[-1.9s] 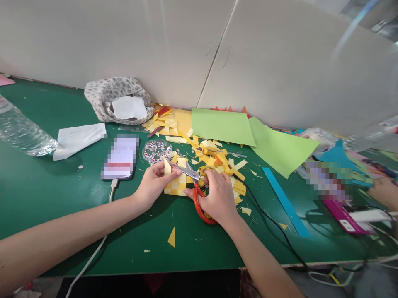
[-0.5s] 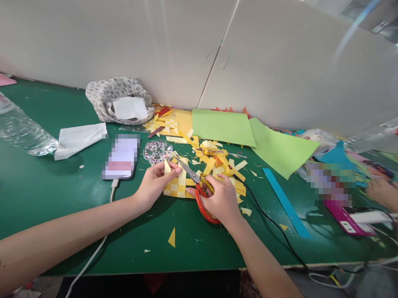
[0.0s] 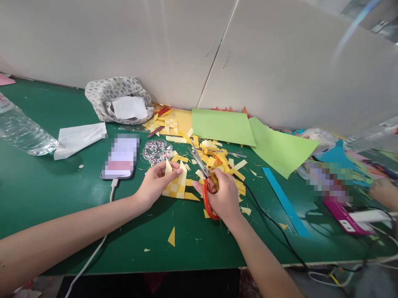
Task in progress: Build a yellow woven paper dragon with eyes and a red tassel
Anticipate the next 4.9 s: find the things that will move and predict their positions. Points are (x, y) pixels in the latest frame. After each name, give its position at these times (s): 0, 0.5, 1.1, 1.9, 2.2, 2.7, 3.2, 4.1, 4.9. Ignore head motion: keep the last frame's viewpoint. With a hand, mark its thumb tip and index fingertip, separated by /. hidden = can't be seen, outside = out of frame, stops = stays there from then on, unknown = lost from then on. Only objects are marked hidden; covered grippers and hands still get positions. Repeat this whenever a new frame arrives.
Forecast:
red and yellow handled scissors: (206, 175) (204, 175) (198, 180) (197, 182) (199, 181) (204, 179) (197, 182) (197, 182) (206, 175)
right hand: (195, 180)/(208, 183) (193, 181)/(206, 182) (188, 186)/(203, 181) (186, 189)/(202, 187) (189, 186)/(206, 191) (191, 184)/(204, 181) (187, 187)/(202, 182) (186, 188)/(203, 192) (194, 183)/(204, 181)

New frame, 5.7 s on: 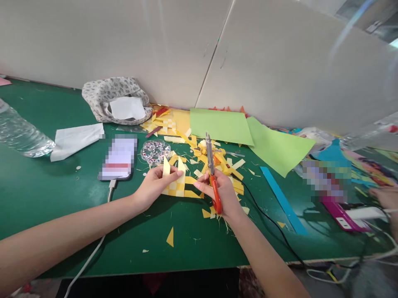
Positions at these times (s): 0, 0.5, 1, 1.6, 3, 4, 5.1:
red and yellow handled scissors: (212, 173) (226, 168) (226, 169) (223, 171) (214, 174) (224, 173) (208, 177)
yellow woven paper dragon piece: (177, 181) (188, 169) (186, 169) (185, 171) (189, 190) (189, 191) (186, 172)
left hand: (182, 172)/(179, 173) (184, 184)/(182, 172) (184, 180)/(184, 171) (183, 182)/(184, 171) (188, 183)/(189, 179) (189, 185)/(190, 182) (181, 171)/(173, 169)
right hand: (194, 184)/(204, 179) (204, 173)/(215, 172) (203, 174)/(215, 173) (202, 175)/(213, 174) (194, 183)/(207, 178) (202, 176)/(214, 175) (190, 187)/(202, 181)

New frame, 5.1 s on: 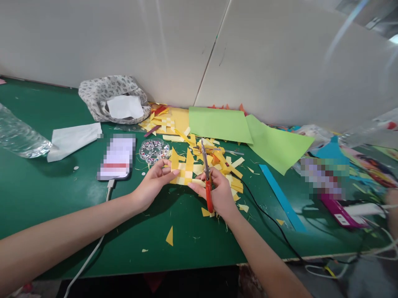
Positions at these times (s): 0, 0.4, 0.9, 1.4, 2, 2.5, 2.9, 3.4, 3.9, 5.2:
red and yellow handled scissors: (207, 175) (207, 176) (233, 166) (218, 171) (234, 164) (193, 170) (185, 174) stops
yellow woven paper dragon piece: (185, 171) (180, 167) (184, 173) (187, 180) (188, 179) (192, 207) (188, 206) (185, 181) (195, 175) (188, 175)
left hand: (180, 170)/(172, 168) (176, 166)/(168, 166) (180, 170)/(172, 165) (186, 177)/(178, 172) (185, 175)/(177, 170) (189, 207)/(186, 200) (189, 207)/(186, 198) (185, 179)/(178, 171) (190, 197)/(187, 199) (190, 217)/(188, 215)
right hand: (189, 186)/(201, 180) (188, 188)/(201, 181) (212, 166)/(221, 169) (198, 176)/(210, 173) (214, 165)/(225, 169) (196, 183)/(199, 169) (194, 184)/(195, 177) (194, 182)/(197, 167) (201, 174)/(208, 163) (161, 154)/(163, 152)

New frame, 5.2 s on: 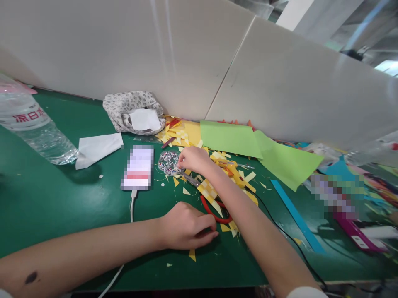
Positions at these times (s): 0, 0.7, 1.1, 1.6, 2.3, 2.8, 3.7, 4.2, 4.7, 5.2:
small googly eye: hidden hidden hidden hidden hidden (180, 164) (205, 185) (207, 189) stops
left hand: (215, 233)/(211, 231) (215, 234)/(211, 231) (215, 232)/(210, 231) (214, 234)/(210, 231) (215, 233)/(210, 231) (214, 234)/(209, 232) (205, 187)/(203, 187) (207, 191)/(207, 195) stops
right hand: (178, 166)/(180, 164) (199, 148)/(198, 149) (184, 157)/(185, 158) (182, 156)/(181, 159) (182, 164)/(182, 162) (181, 164)/(182, 162) (206, 187)/(207, 185) (209, 191)/(209, 190) stops

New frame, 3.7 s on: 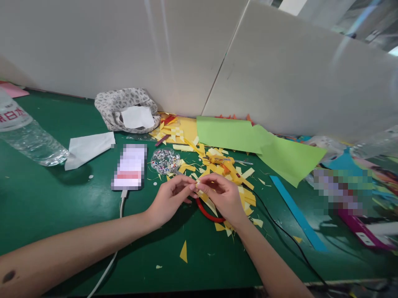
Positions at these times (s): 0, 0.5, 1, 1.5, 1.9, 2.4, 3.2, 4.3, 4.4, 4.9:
small googly eye: (197, 183) (199, 187) (199, 188) (198, 189) (198, 189) (199, 190) (199, 191) stops
left hand: (196, 185)/(196, 185) (198, 189)/(199, 193) (199, 190)/(200, 192) (199, 190)/(200, 193) (200, 190)/(200, 193) (201, 193)/(204, 196) (201, 194)/(203, 198) stops
right hand: (198, 185)/(199, 182) (200, 189)/(201, 188) (199, 188)/(201, 188) (199, 189)/(200, 189) (200, 190)/(200, 190) (200, 192)/(201, 189) (200, 193)/(202, 192) stops

